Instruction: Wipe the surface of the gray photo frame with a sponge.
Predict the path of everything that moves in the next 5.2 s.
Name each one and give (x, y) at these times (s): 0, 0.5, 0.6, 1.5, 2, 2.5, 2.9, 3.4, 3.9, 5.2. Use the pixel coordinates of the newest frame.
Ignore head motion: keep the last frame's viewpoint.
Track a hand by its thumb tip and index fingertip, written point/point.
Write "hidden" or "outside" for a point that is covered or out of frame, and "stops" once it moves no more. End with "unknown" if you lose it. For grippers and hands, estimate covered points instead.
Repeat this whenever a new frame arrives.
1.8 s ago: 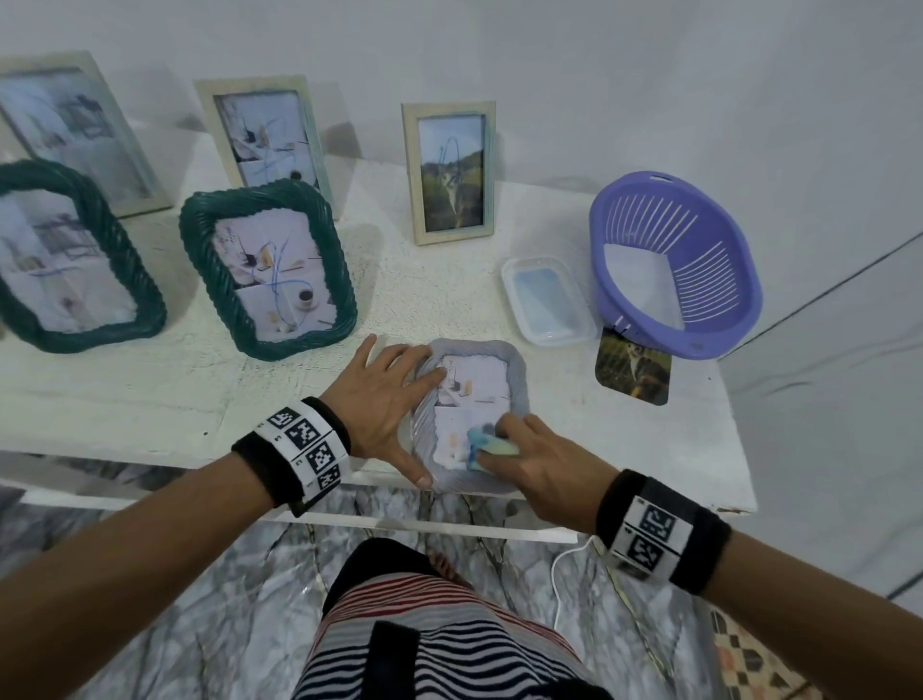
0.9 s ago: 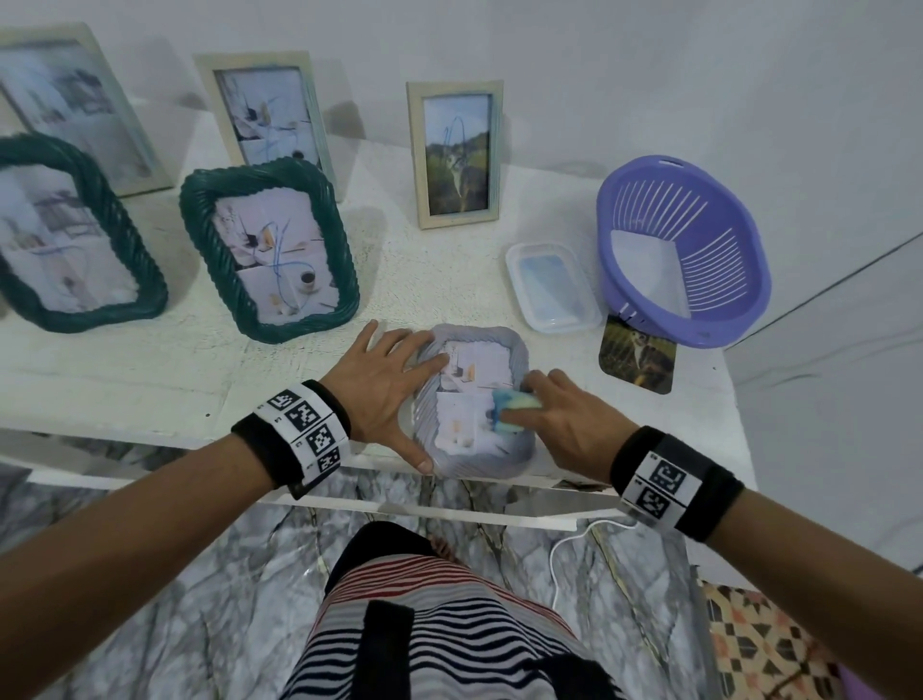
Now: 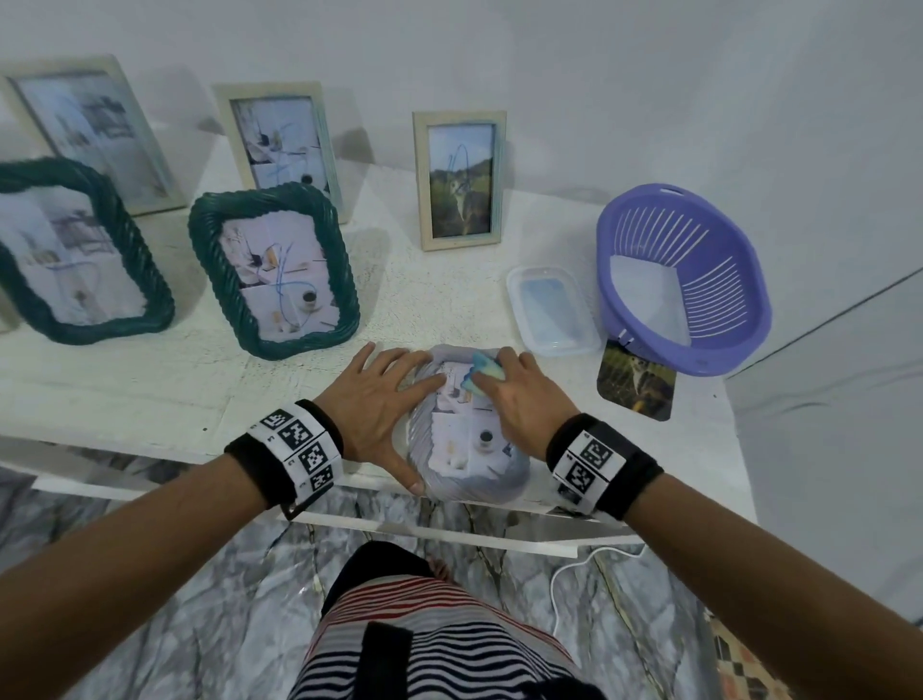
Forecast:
gray photo frame: (467, 423) (467, 423) (467, 423) (471, 421) (467, 372) (453, 352) (477, 352) (465, 291) (455, 272) (451, 267)
blue-green sponge: (483, 371) (516, 374) (528, 317) (555, 297) stops
left hand: (430, 486)/(437, 379) (425, 490)/(444, 370) (427, 492)/(441, 369) (477, 436)/(450, 385) (500, 370)/(456, 336) (480, 351)/(438, 302) (436, 326)/(405, 301) (400, 231)/(441, 251) (396, 211)/(437, 240) (225, 281)/(214, 256)
right hand: (507, 405)/(475, 370) (524, 394)/(502, 370) (534, 340)/(519, 312) (500, 411)/(510, 368) (508, 364)/(482, 352) (507, 349)/(501, 328) (548, 287)/(507, 301) (526, 212)/(496, 243) (507, 198)/(483, 229) (291, 251)/(308, 239)

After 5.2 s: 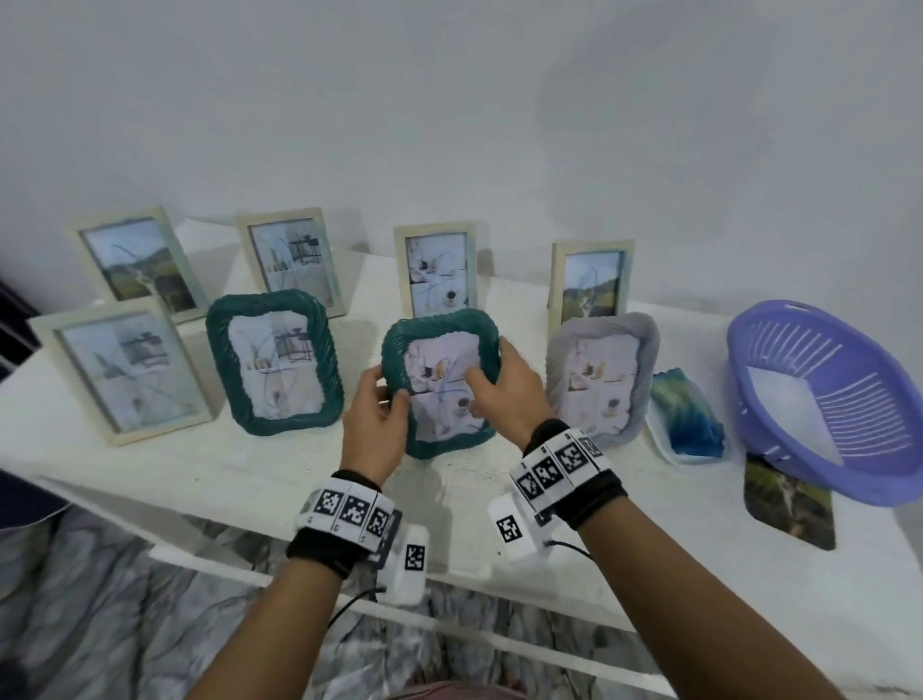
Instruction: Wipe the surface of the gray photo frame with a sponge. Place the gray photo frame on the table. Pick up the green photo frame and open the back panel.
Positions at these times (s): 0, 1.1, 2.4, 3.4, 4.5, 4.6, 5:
green photo frame: (441, 382) (646, 527) (636, 556) stops
left hand: (401, 389)/(391, 366) (702, 543)/(620, 455) (636, 550)/(581, 497) (655, 555)/(599, 478) (651, 587)/(590, 500) (650, 586)/(589, 497) (626, 625)/(595, 523)
right hand: (469, 369)/(475, 355) (706, 490)/(663, 476) (693, 555)/(685, 531) (657, 555)/(686, 523) (710, 629)/(662, 580) (707, 629)/(661, 583) (671, 613)/(659, 605)

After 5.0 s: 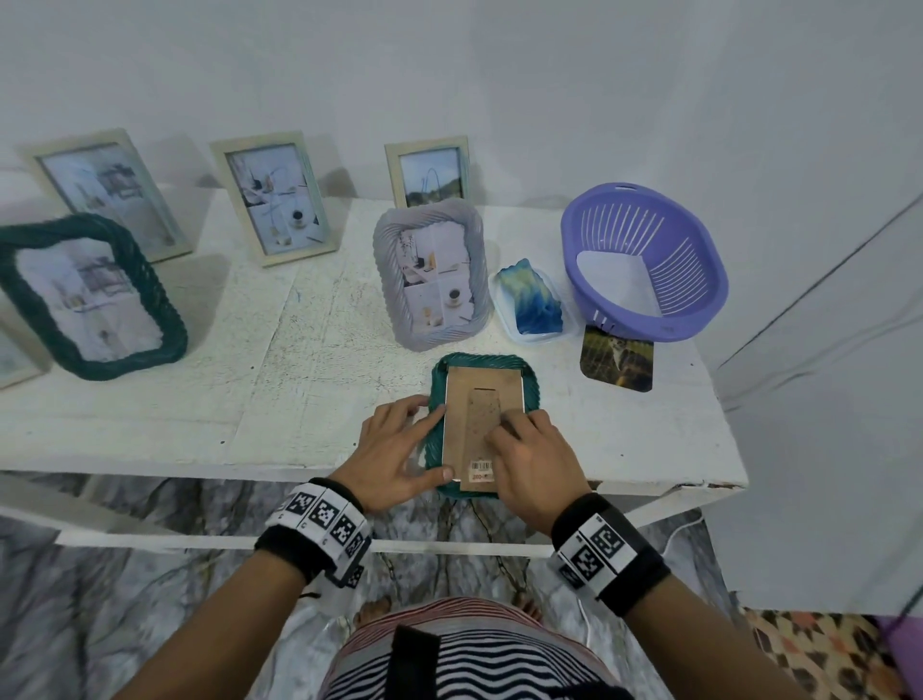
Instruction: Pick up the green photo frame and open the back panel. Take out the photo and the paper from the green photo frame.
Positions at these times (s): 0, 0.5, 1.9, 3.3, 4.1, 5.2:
brown cardboard back panel: (483, 426) (480, 424) (589, 437) (599, 442) stops
still-life collage photo: hidden hidden (485, 421) (485, 421) (483, 418) (550, 386)
left hand: (454, 471)/(445, 402) (437, 463)/(444, 406) (438, 461)/(442, 406) (438, 455)/(444, 405) (442, 443)/(446, 406) (445, 449)/(447, 411)
right hand: (500, 458)/(499, 458) (457, 460)/(489, 431) (576, 468)/(588, 442) (479, 473)/(485, 456) (463, 471)/(485, 457) (576, 410)/(568, 417)

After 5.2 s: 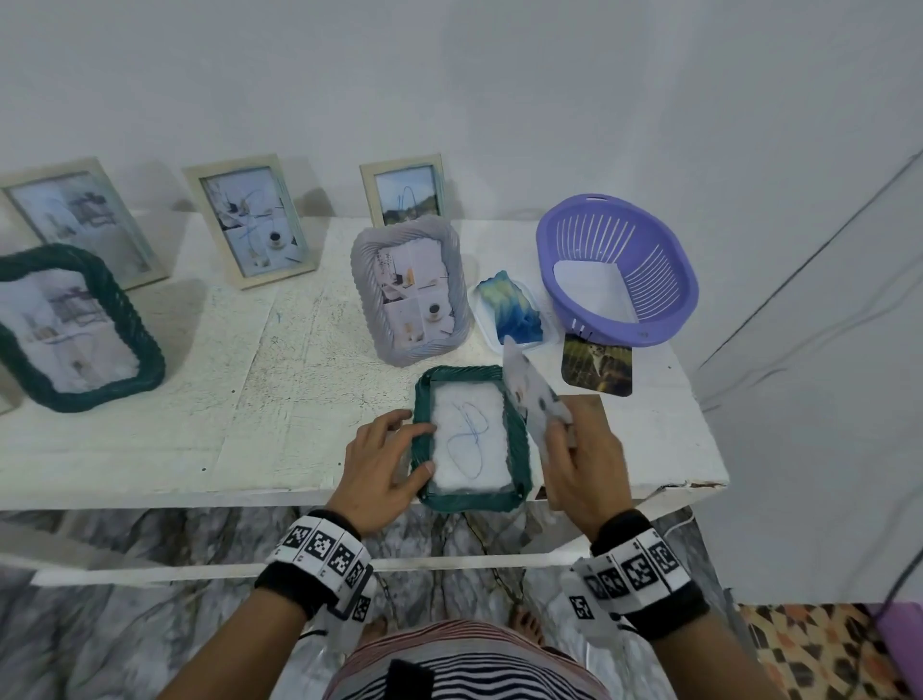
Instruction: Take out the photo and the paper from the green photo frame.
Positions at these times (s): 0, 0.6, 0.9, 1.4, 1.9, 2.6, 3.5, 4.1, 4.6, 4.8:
still-life collage photo: (531, 395) (607, 400) (608, 386) (610, 369) (606, 375) stops
white-backed landscape photo: (594, 292) (594, 292) (594, 292) (594, 292) (594, 292) (596, 308) (604, 276) (469, 424) (469, 438) (468, 438)
purple plastic basket: (617, 270) (617, 270) (617, 270) (618, 266) (623, 276) (609, 287) (622, 277) stops
left hand: (431, 464)/(432, 425) (450, 423)/(445, 395) (560, 355)/(556, 325) (584, 319)/(581, 302) (599, 336)/(580, 314) (590, 328)/(576, 314) (547, 278)/(554, 263) (433, 416)/(427, 406) (435, 423)/(430, 415) (436, 423)/(430, 414)
right hand: (557, 418)/(550, 425) (649, 440)/(627, 412) (641, 425)/(622, 406) (641, 398)/(618, 375) (682, 305)/(688, 315) (580, 288)/(581, 262) (616, 220)/(597, 194) (505, 409)/(503, 397) (501, 424)/(506, 433) (500, 426)/(509, 436)

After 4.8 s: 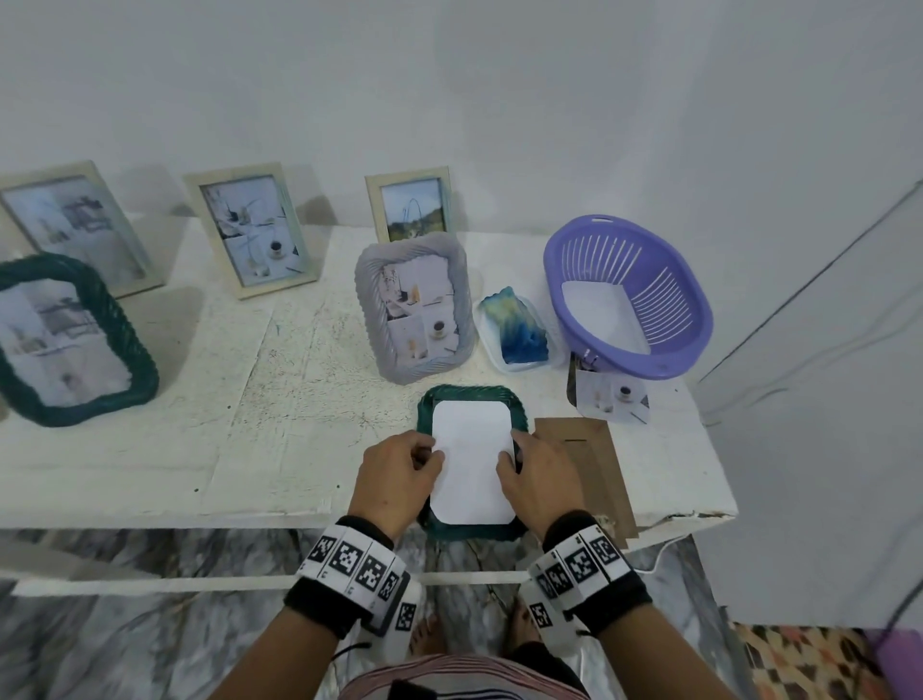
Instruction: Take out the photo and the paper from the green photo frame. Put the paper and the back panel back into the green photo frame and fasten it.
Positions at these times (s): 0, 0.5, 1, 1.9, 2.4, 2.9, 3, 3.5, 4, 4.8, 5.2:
brown cardboard back panel: (591, 472) (591, 472) (578, 470) (475, 448) (470, 452) (469, 456) (470, 458) stops
left hand: (439, 446)/(433, 435) (430, 452)/(427, 434) (440, 465)/(428, 437) (422, 467)/(424, 440) (417, 475)/(431, 445) (425, 478)/(432, 444) (428, 479)/(432, 445) (460, 488)/(456, 451) (468, 497)/(473, 456) (469, 497)/(474, 459) (453, 479)/(472, 451)
right hand: (504, 449)/(513, 460) (532, 460)/(548, 442) (547, 489)/(589, 457) (445, 464)/(488, 443) (435, 470)/(477, 453) (446, 477)/(477, 450) (450, 475)/(478, 442) (501, 468)/(492, 448) (521, 524)/(523, 525) (523, 522)/(524, 525) (480, 534)/(487, 502)

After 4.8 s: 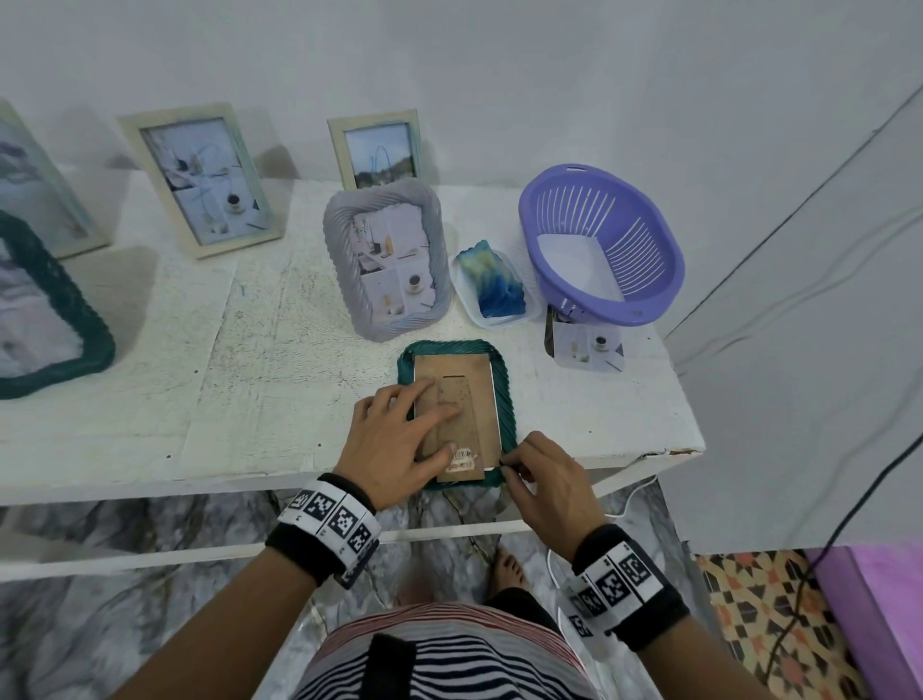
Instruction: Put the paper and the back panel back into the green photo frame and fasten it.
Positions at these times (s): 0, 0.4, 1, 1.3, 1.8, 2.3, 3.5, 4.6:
left hand: (452, 448)/(456, 412) (437, 431)/(454, 404) (407, 487)/(414, 463) (410, 500)/(423, 464) (406, 486)/(418, 467) (465, 409)/(467, 374) (434, 389)/(412, 357) (411, 351)/(410, 353)
right hand: (507, 468)/(507, 471) (466, 481)/(471, 452) (455, 490)/(464, 458) (456, 489)/(463, 457) (456, 489)/(462, 456) (488, 384)/(500, 352) (469, 412)/(477, 369) (453, 417)/(457, 398)

